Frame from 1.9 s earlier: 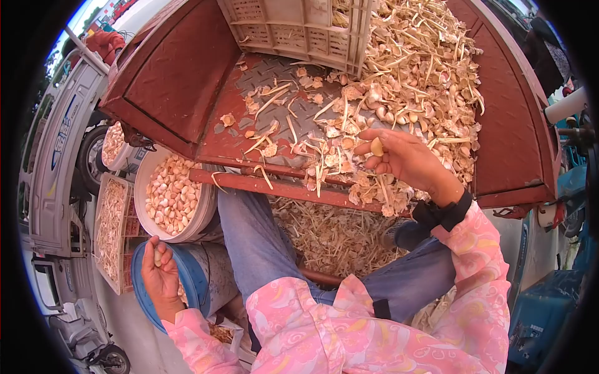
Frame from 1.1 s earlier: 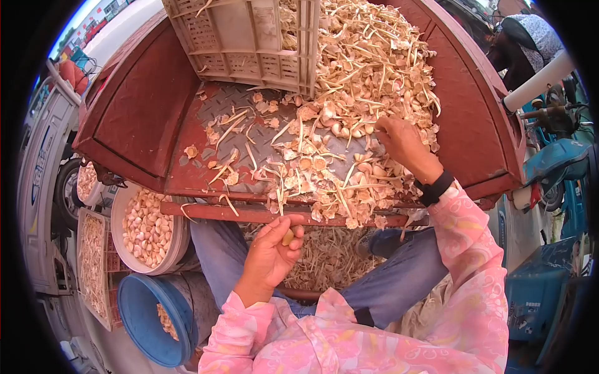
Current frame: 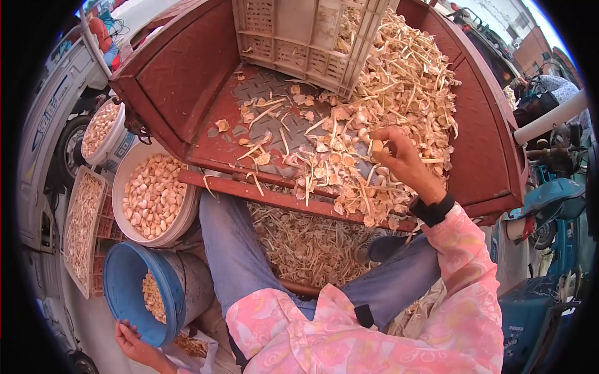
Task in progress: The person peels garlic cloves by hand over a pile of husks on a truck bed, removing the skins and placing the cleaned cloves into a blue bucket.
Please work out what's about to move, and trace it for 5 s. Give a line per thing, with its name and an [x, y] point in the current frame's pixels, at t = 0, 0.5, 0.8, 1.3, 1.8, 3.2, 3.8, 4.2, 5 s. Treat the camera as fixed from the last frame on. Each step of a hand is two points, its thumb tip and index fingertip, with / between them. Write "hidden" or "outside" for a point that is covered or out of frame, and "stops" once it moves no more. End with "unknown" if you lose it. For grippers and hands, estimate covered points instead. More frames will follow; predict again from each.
garlic clove: [377, 146] [355, 186] [349, 183] [357, 191] [349, 185] hidden hidden [344, 187] [268, 229]
small garlic clove: hidden hidden hidden hidden hidden [370, 157] [362, 166] [356, 172] [271, 208]
left hand: [122, 324]/[120, 317] [352, 180]/[347, 167] [348, 185]/[346, 173] [353, 191]/[356, 181] [357, 188]/[355, 176] [360, 165]/[359, 157] [354, 169]/[353, 165] [348, 165]/[355, 165] [257, 205]/[277, 198]
right hand: [375, 154]/[373, 139] [356, 192]/[351, 175] [361, 185]/[358, 176] [366, 193]/[364, 182] [376, 161]/[363, 173] [368, 160]/[374, 157] [373, 165]/[367, 167] [373, 161]/[367, 162] [373, 163]/[369, 167]

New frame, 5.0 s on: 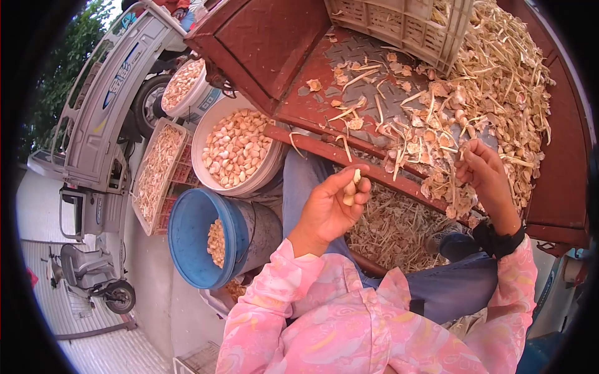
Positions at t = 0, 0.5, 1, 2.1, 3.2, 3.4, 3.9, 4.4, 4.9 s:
garlic clove: [349, 197] [211, 314] [193, 294] hidden hidden hidden hidden hidden hidden
small garlic clove: [357, 176] [210, 306] [188, 287] hidden hidden hidden hidden hidden hidden
left hand: [343, 170]/[364, 167] [204, 302]/[207, 299] [179, 285]/[185, 278] [458, 149]/[453, 131] outside outside [230, 136]/[228, 130] [455, 182]/[468, 164] [465, 152]/[465, 149]
right hand: [468, 150]/[463, 154] [269, 278]/[273, 269] [297, 265]/[295, 264] [472, 143]/[474, 137] [481, 131]/[486, 106] [486, 149]/[487, 143] [485, 158]/[485, 156] [474, 158]/[471, 145] [465, 160]/[465, 146]

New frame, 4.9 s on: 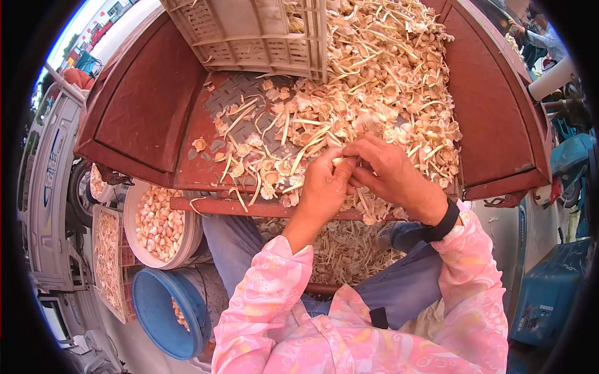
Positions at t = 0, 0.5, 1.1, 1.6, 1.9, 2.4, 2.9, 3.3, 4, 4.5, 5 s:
garlic clove: [338, 162] [319, 186] [258, 231] [207, 267] [177, 319] [158, 355] [162, 339] hidden hidden hidden [160, 334]
garlic clove with papery skin: hidden hidden [325, 178] [203, 252] [141, 346] [150, 353] [151, 338] [159, 369] hidden hidden hidden
left hand: [354, 159]/[358, 152] [313, 176]/[331, 166] [333, 178]/[340, 167] [191, 255]/[209, 241] [135, 348]/[140, 344] [146, 354]/[149, 350] [148, 340]/[152, 335] [155, 371]/[160, 365] [166, 304]/[167, 299] [177, 297]/[177, 295] [156, 337]/[156, 328]
right hand: [356, 167]/[350, 154] [365, 159]/[362, 154] [342, 181]/[340, 172] [355, 165]/[351, 160] [366, 163]/[361, 157] [359, 171]/[355, 168] [353, 177]/[351, 177] [358, 174]/[352, 172] [419, 140]/[413, 126] [411, 108]/[413, 109] [356, 141]/[360, 143]

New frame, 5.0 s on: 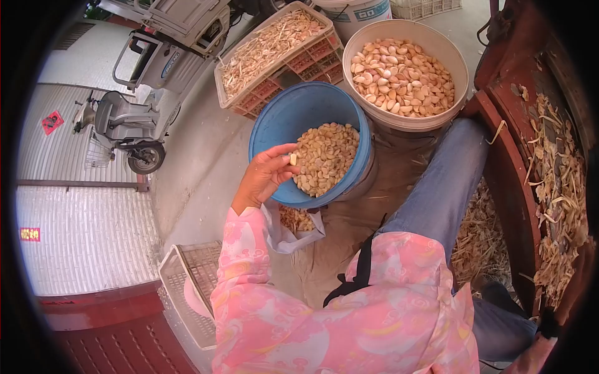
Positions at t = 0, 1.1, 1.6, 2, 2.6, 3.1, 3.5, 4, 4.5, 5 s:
pale garlic clove: hidden hidden [564, 271] [563, 259] [562, 258] [560, 252] [560, 261] [559, 271] [557, 282] hidden
pinkish garlic clove: hidden hidden hidden hidden hidden [569, 255] [569, 253] [574, 255] [570, 280] hidden
left hand: [285, 158]/[294, 149] [554, 281]/[565, 276] [555, 254]/[560, 249] [566, 261]/[566, 257] [562, 269]/[562, 264] [566, 243]/[565, 251] [571, 254]/[572, 245] [578, 248]/[572, 254] [575, 275]/[569, 285] unknown

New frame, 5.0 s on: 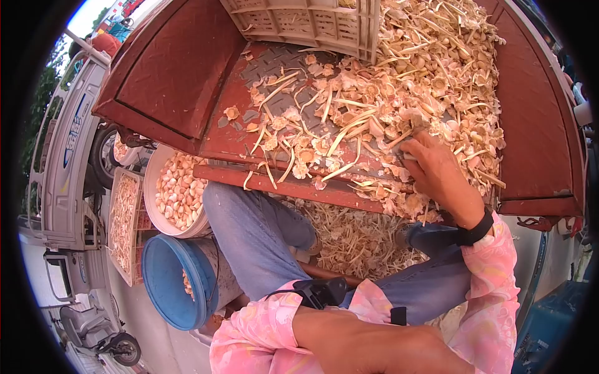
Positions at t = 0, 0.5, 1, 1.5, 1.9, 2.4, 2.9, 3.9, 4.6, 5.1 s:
white garlic clove: hidden hidden [429, 145] [441, 156] [454, 168] [475, 190] [408, 170] [410, 175] hidden hidden
left hand: outside outside [230, 165]/[228, 153] [407, 169]/[412, 151] [409, 167]/[407, 158] [397, 153]/[389, 148] [386, 160]/[402, 166] [415, 178]/[415, 169] [379, 185]/[377, 172] [314, 164]/[312, 146]
right hand: [412, 161]/[407, 149] [419, 150]/[415, 136] [440, 144]/[427, 136] [514, 361]/[515, 367] [525, 367]/[524, 371] [483, 201]/[475, 180] [411, 177]/[407, 168] [421, 190]/[425, 175] [409, 212]/[415, 198] [435, 164]/[438, 153]

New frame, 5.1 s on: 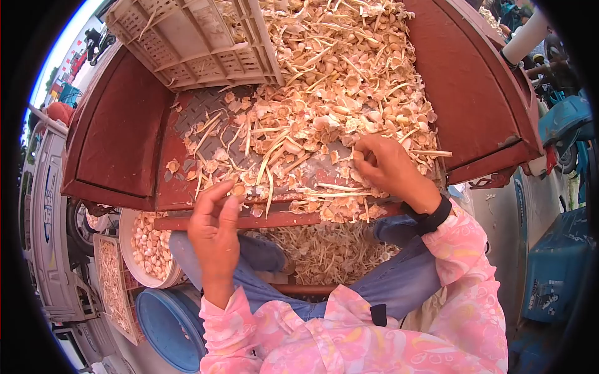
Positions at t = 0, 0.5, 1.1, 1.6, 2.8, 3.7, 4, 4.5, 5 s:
cream garlic clove: [358, 155] [334, 183] [407, 314] hidden [337, 186] [278, 207] [257, 215] [162, 336] hidden
left hand: [234, 199]/[230, 183] [333, 187]/[334, 174] [389, 319]/[423, 306] outside [331, 185]/[337, 178] [326, 168]/[327, 170] [244, 197]/[263, 206] [153, 330]/[156, 329] [182, 247]/[183, 235]
right hand: [359, 161]/[359, 150] [340, 190]/[352, 183] [395, 144]/[397, 137] [383, 149]/[385, 145] [349, 192]/[347, 183] [354, 167]/[358, 162] [345, 158]/[341, 148] [378, 133]/[377, 124] [367, 146]/[365, 140]

